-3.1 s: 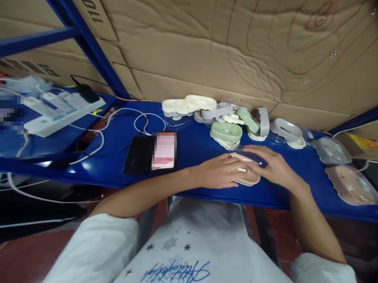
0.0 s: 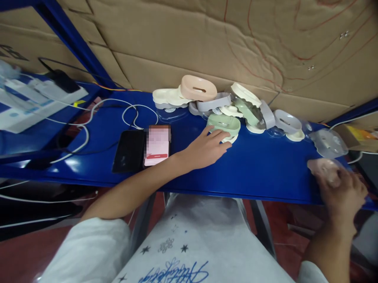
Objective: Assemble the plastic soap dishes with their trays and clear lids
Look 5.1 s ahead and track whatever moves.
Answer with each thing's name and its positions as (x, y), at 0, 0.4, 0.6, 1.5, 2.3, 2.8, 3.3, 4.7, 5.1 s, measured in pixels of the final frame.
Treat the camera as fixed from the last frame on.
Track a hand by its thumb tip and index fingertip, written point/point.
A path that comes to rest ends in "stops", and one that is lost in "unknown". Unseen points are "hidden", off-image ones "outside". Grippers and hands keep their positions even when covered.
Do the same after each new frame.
peach slotted soap tray: (324, 171) (255, 155) (246, 157) (228, 108) (199, 83) stops
grey slotted soap tray: (328, 144) (328, 144) (328, 144) (328, 144) (328, 144) (331, 129) (333, 114) (227, 81) (235, 75)
cream scalloped dish base: hidden hidden (250, 171) (229, 160) (254, 84) (255, 94) stops
clear plastic lid: (327, 168) (258, 153) (249, 152) hidden (315, 133) stops
clear plastic lid: (330, 141) (330, 141) (330, 141) (330, 141) (330, 141) (333, 127) (338, 112) hidden hidden
left hand: (225, 149)/(228, 147) (233, 176)/(249, 169) (234, 173)/(252, 164) (222, 121)/(224, 115) (214, 122)/(219, 110) (227, 156)/(227, 151) (238, 160)/(246, 137) (226, 124)/(204, 93) (225, 117)/(211, 103)
right hand: (313, 172)/(336, 162) (257, 165)/(261, 145) (255, 161)/(254, 143) (227, 174)/(226, 160) (248, 92)/(248, 84) unknown

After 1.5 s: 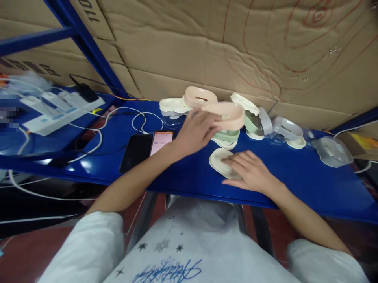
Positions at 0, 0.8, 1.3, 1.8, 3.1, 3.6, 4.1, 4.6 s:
peach slotted soap tray: (224, 116) (201, 94) stops
grey slotted soap tray: (333, 152) (333, 152) (331, 137) (329, 121) (224, 92) (231, 88) (237, 93) (237, 93)
cream scalloped dish base: (225, 163) (246, 95) (247, 105) stops
cream scalloped dish base: hidden hidden hidden hidden (219, 122) (218, 118) (225, 75) (217, 85)
clear plastic lid: (334, 149) (334, 149) (333, 134) (332, 119) hidden hidden hidden hidden
left hand: (220, 127)/(222, 122) (214, 128)/(218, 117) (226, 160)/(227, 156) (235, 164)/(243, 143) (223, 130)/(205, 102) (222, 124)/(210, 111) (215, 120)/(197, 97) (222, 156)/(225, 151)
right hand: (226, 177)/(225, 164) (246, 101)/(246, 94) unknown

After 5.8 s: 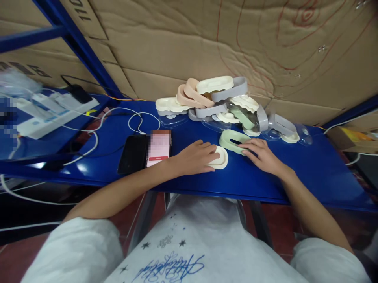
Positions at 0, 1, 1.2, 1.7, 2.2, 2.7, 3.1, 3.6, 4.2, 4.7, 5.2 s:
green slotted soap tray: (235, 141) (217, 148) (217, 149) (212, 154) (213, 154) (209, 153) (213, 153) (211, 153) (212, 152) (233, 157) (262, 154)
cream scalloped dish base: (216, 158) (215, 159) (215, 159) (214, 166) (215, 166) (212, 163) (216, 164) hidden hidden hidden hidden
clear plastic lid: hidden (211, 129) (211, 129) (211, 129) (215, 132) (222, 136) (220, 141) (214, 147) (213, 147) (235, 154) (264, 151)
left hand: (213, 170)/(216, 159) (205, 158)/(213, 148) (205, 158)/(211, 150) (205, 163)/(205, 157) (204, 162)/(205, 156) (205, 163)/(206, 148) (210, 163)/(210, 147) (210, 163)/(214, 135) (209, 165)/(214, 137) (198, 163)/(198, 133) (172, 150)/(166, 117)
right hand: (244, 153)/(237, 147) (223, 163)/(214, 152) (224, 164)/(213, 156) (232, 149)/(221, 141) (226, 146)/(219, 135) (228, 145)/(223, 134) (235, 145)/(226, 137) (225, 157)/(216, 143) (219, 163)/(211, 149) (243, 172)/(237, 157) (270, 168)/(267, 153)

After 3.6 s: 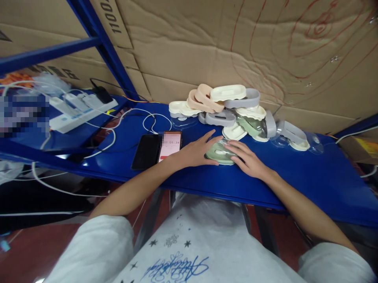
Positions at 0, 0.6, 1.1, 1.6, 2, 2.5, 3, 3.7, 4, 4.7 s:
green slotted soap tray: (221, 153) (221, 152) (241, 159) (270, 158) (287, 157) stops
green slotted soap tray: (252, 128) (252, 128) (252, 128) (252, 128) (252, 128) (252, 128) (247, 127) (228, 145) (229, 145) (227, 149)
cream scalloped dish base: (234, 132) (234, 132) (234, 132) (234, 132) (234, 132) (230, 135) (228, 145) (228, 156) (227, 157) (228, 160)
clear plastic lid: (256, 123) (256, 123) (256, 123) (256, 123) (256, 123) (256, 123) (256, 123) (256, 123) (256, 123) (246, 127)
clear plastic lid: (223, 149) (222, 149) (243, 156) (272, 155) (289, 154) stops
left hand: (218, 164)/(222, 137) (216, 166)/(222, 139) (206, 163)/(207, 134) (183, 148)/(180, 118) (235, 178)/(240, 161) (225, 157)/(223, 150) (220, 155)/(216, 151) (218, 155)/(225, 142) (217, 156)/(219, 149) (217, 159)/(216, 154)
right hand: (233, 159)/(224, 144) (226, 165)/(219, 150) (249, 175)/(245, 160) (278, 173)/(275, 157) (253, 147)/(246, 137) (245, 143)/(240, 131) (250, 138)/(247, 132) (232, 158)/(227, 153) (231, 161)/(225, 155) (238, 147)/(231, 138)

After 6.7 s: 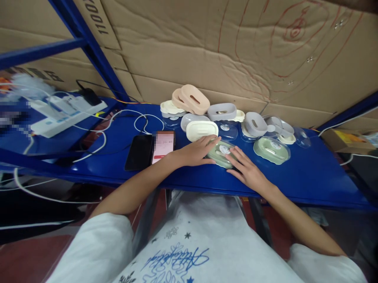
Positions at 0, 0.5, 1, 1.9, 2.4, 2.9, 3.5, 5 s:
grey slotted soap tray: (191, 121) (191, 121) (191, 121) (216, 132) (212, 150) (211, 148) (212, 145) (324, 168)
green slotted soap tray: (223, 154) (257, 173) (306, 168) (299, 164) stops
cream scalloped dish base: (202, 130) (200, 140) (212, 148) (210, 152) (211, 161) (212, 159) hidden hidden
clear plastic lid: (224, 150) (259, 170) (308, 166) (300, 161) stops
clear plastic lid: (227, 130) (227, 130) (227, 130) (227, 130) (227, 130) (226, 133) (213, 142) (325, 165)
left hand: (215, 164)/(222, 139) (214, 155)/(217, 142) (215, 163)/(222, 158) (204, 140)/(206, 139) (203, 163)/(205, 159) (201, 161)/(208, 144) (208, 158)/(213, 127) (207, 155)/(212, 148)
right hand: (230, 170)/(224, 155) (261, 191)/(258, 173) (304, 178)/(314, 165) (222, 161)/(218, 154) (221, 161)/(214, 152) (230, 144)/(229, 134) (223, 155)/(216, 145) (337, 177)/(347, 159)

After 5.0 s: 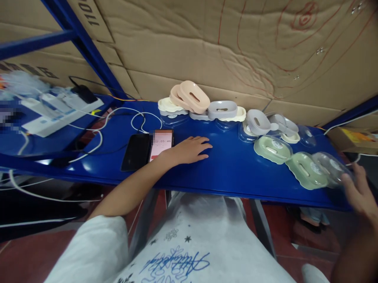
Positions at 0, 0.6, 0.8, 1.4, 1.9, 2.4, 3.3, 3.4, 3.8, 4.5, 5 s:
peach slotted soap tray: (194, 96) (194, 96) (194, 96) (194, 96) (194, 96) (215, 105) (209, 108) (209, 108) (209, 108) (223, 150) (221, 152)
grey slotted soap tray: (223, 109) (223, 109) (223, 109) (224, 126) (221, 128) (220, 143) (203, 128) (204, 128) (201, 127) stops
cream scalloped dish base: (240, 113) (240, 113) (240, 113) (240, 113) (240, 113) (240, 113) (227, 114) (224, 115) (217, 150) (214, 163) (214, 163)
clear plastic lid: (247, 134) (244, 134) (217, 138) (210, 145) (199, 135) (183, 131) stops
left hand: (207, 155)/(212, 148) (208, 156)/(213, 148) (208, 153)/(215, 141) (204, 157)/(211, 146) (198, 142)/(205, 128) (211, 150)/(213, 144) (198, 136)/(200, 127) (200, 136)/(203, 125) (214, 156)/(220, 148) (212, 160)/(223, 151) (211, 157)/(216, 151)
right hand: (343, 179)/(355, 161) (219, 137)/(221, 126) (218, 141)/(212, 132) (229, 138)/(227, 132) (224, 139)/(221, 135) (216, 117)/(214, 110) (232, 121)/(229, 121) (232, 122)/(230, 122) (226, 153)/(224, 150) (229, 161)/(223, 155) (224, 166)/(216, 159)

